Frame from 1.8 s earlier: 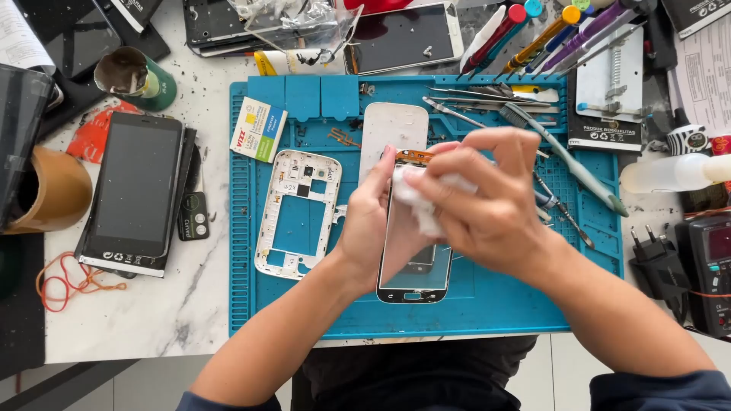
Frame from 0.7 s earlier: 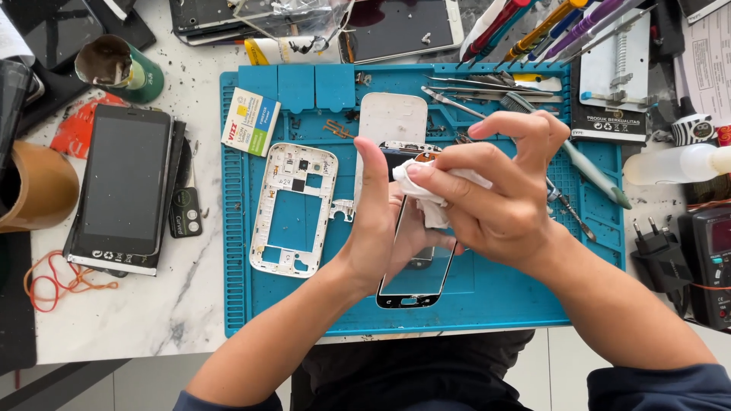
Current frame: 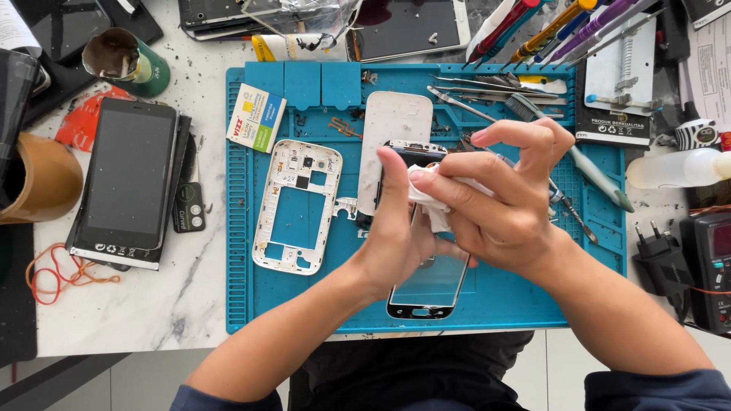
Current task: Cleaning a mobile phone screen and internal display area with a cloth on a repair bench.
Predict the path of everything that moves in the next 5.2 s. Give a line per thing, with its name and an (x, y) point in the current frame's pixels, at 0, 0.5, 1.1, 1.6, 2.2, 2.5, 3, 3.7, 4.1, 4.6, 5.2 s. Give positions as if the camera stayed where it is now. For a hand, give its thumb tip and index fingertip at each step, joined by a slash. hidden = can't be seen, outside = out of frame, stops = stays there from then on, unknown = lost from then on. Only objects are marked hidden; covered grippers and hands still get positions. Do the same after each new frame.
clear phone touchscreen glass with black border and orange strip: (434, 245) (420, 225) (442, 252) (425, 231) (427, 233) (427, 235) (436, 240) (409, 213) (413, 215) stops
crumpled white cleaning cloth: (436, 198) (428, 196) (442, 201) (426, 200) (428, 205) (426, 205) (436, 200) (414, 225) (427, 190) (407, 233) (421, 195)
left hand: (383, 152)/(491, 174) (331, 132)/(466, 142) (385, 155)/(486, 179) (359, 138)/(466, 166) (378, 144)/(481, 160) (375, 140)/(482, 161) (397, 150)/(481, 185) (336, 143)/(444, 127) (359, 128)/(444, 124) (391, 126)/(454, 136) (391, 126)/(454, 133)
right hand: (455, 183)/(414, 183) (443, 185)/(415, 185) (453, 189)/(418, 184) (433, 186)/(411, 185) (431, 194)/(408, 193) (431, 194)/(407, 193) (446, 184)/(421, 185) (414, 218)/(401, 216) (427, 183)/(415, 175) (401, 226)/(388, 225) (426, 182)/(413, 182)

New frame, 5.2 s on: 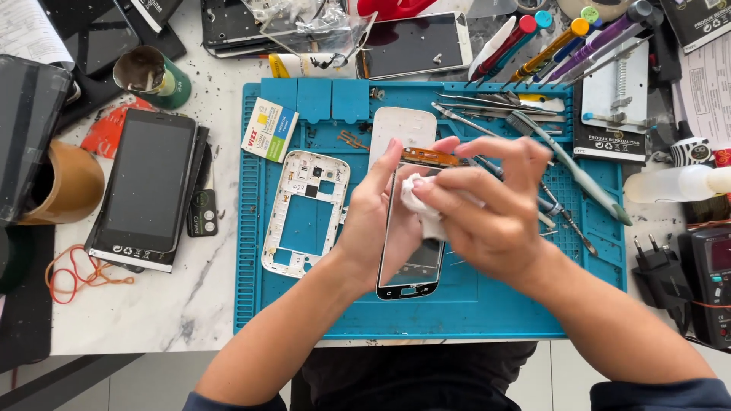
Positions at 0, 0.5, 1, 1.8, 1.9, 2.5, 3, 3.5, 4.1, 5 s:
clear phone touchscreen glass with black border and orange strip: (418, 225) (408, 214) (409, 216) (408, 215) (408, 215) (404, 214) (391, 201) (394, 200) (415, 229) (410, 219)
crumpled white cleaning cloth: (425, 203) (414, 228) (438, 185) (436, 184) (436, 185) (435, 191) (425, 225) (420, 254) (440, 211) (403, 256)
left hand: (397, 140)/(456, 146) (362, 132)/(426, 131) (366, 134)/(430, 131) (366, 133)/(428, 131) (365, 133)/(427, 131) (359, 130)/(424, 130) (341, 119)/(408, 114) (350, 117)/(416, 117) (428, 152)/(482, 162) (401, 135)/(451, 147)
right hand: (430, 191)/(417, 191) (414, 215)/(401, 222) (437, 172)/(426, 174) (434, 173)/(423, 174) (433, 173)/(423, 174) (435, 177)/(424, 181) (433, 206)/(414, 219) (416, 234)/(400, 242) (463, 181)/(432, 188) (415, 252)/(386, 241)

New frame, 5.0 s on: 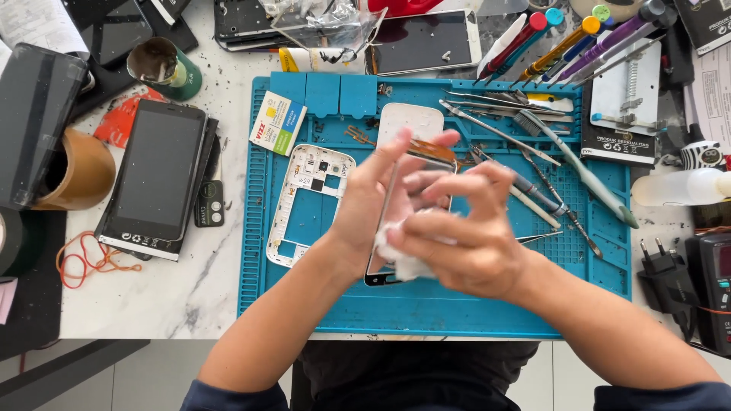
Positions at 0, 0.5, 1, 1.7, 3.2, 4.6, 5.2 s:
clear phone touchscreen glass with black border and orange strip: (413, 213) (414, 206) (414, 214) (409, 213) (414, 213) (429, 222) (420, 214)
crumpled white cleaning cloth: (405, 249) (429, 212) (446, 190) (436, 204) (418, 208) (436, 194) (419, 215)
left hand: (407, 130)/(457, 143) (385, 123)/(445, 129) (387, 130)/(440, 138) (379, 127)/(430, 134) (401, 125)/(462, 135) (412, 139)/(477, 142) (383, 127)/(464, 137)
right hand: (417, 246)/(390, 235) (417, 213)/(416, 206) (436, 183)/(432, 173) (441, 186)/(424, 196) (410, 205)/(413, 193) (453, 175)/(428, 178) (431, 210)/(405, 204)

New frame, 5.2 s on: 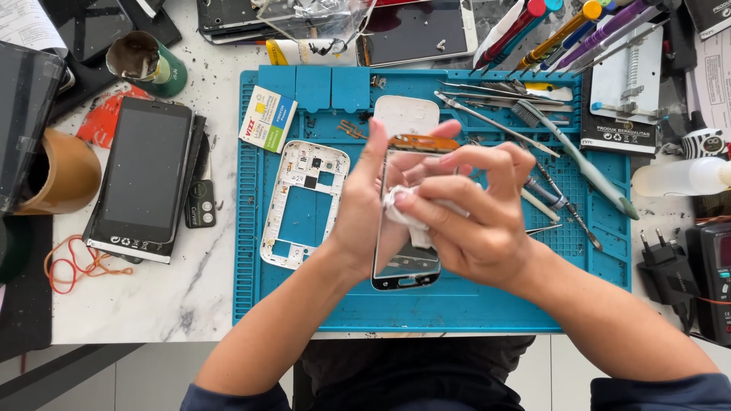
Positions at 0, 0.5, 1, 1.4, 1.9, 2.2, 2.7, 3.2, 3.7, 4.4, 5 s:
clear phone touchscreen glass with black border and orange strip: (413, 212) (412, 202) (408, 196) (415, 200) (422, 203) (426, 205) (428, 207) (429, 211) (423, 207) (421, 208) (427, 205)
crumpled white cleaning cloth: (411, 215) (444, 176) (506, 147) (494, 151) (480, 167) (483, 175) (488, 189) (491, 195) (482, 189) stops
left hand: (373, 123)/(458, 132) (369, 121)/(446, 112) (343, 109)/(416, 108) (354, 112)/(428, 134) (373, 126)/(442, 120) (392, 141)/(448, 123) (415, 158)/(456, 149) (414, 159)/(455, 155) (394, 143)/(443, 140) (389, 138)/(443, 136) (421, 159)/(457, 151)
right hand: (424, 209)/(398, 203) (452, 155)/(433, 159) (488, 131)/(496, 91) (505, 113)/(483, 108) (482, 142)/(465, 131) (472, 145)/(463, 138) (469, 149)/(463, 149) (471, 152)/(468, 158) (467, 147)/(462, 146) stops

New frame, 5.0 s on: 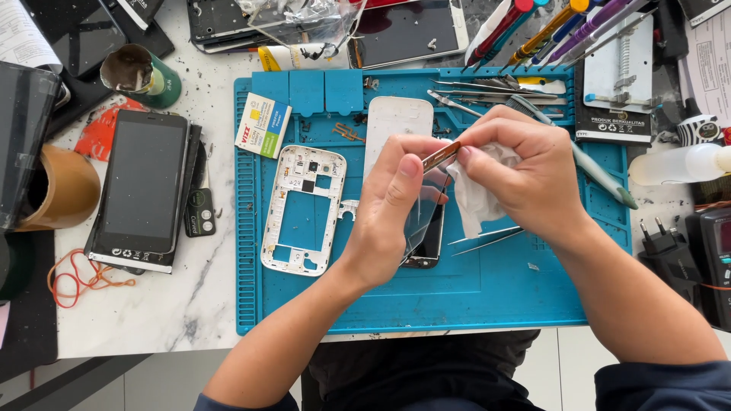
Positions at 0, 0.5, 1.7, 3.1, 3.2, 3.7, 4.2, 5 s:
clear phone touchscreen glass with black border and orange strip: (423, 205) (419, 206) (407, 205) (406, 196) (412, 201) (440, 164) (452, 176) (461, 174)
crumpled white cleaning cloth: (480, 190) (502, 167) (454, 177) (470, 180) (466, 187) (488, 175) (494, 174) (471, 175)
left hand: (413, 161)/(450, 151) (387, 152)/(432, 141) (360, 127)/(424, 117) (337, 121)/(403, 121) (346, 122)/(414, 119) (482, 205)/(401, 92) (487, 226)/(421, 99) (500, 231)/(427, 99)
right hand: (460, 147)/(452, 147) (526, 127)/(503, 143) (448, 148)/(438, 134) (462, 142)/(444, 137) (445, 167)/(438, 158) (480, 152)/(474, 126) (491, 153)/(489, 152) (454, 156)/(446, 147)

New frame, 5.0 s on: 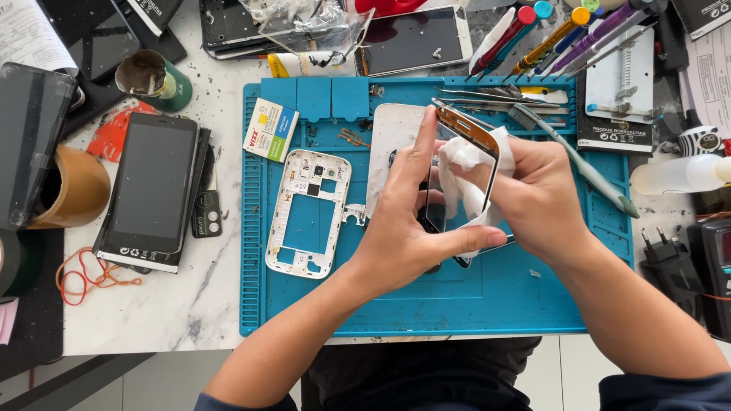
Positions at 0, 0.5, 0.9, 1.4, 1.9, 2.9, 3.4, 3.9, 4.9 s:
clear phone touchscreen glass with black border and orange strip: (461, 179) (457, 183) (464, 174) (462, 180) (460, 182) (454, 172) (465, 177) (464, 157) (380, 360)
crumpled white cleaning cloth: (472, 180) (510, 170) (485, 164) (468, 178) (469, 181) (469, 175) (476, 183) (562, 138) (594, 241)
left hand: (499, 235)/(430, 106) (494, 228)/(423, 112) (492, 219)/(416, 112) (477, 209)/(416, 123) (470, 211)/(422, 128) (462, 207)/(418, 114) (485, 229)/(429, 120) (444, 158)/(445, 158) (380, 362)/(382, 334)
right hand: (456, 162)/(448, 153) (499, 154)/(503, 147) (492, 155)/(481, 149) (460, 159)/(452, 154) (449, 160)/(449, 156) (454, 164)/(447, 166) (435, 198)/(467, 162) (554, 85)/(548, 78) (551, 285)/(670, 230)

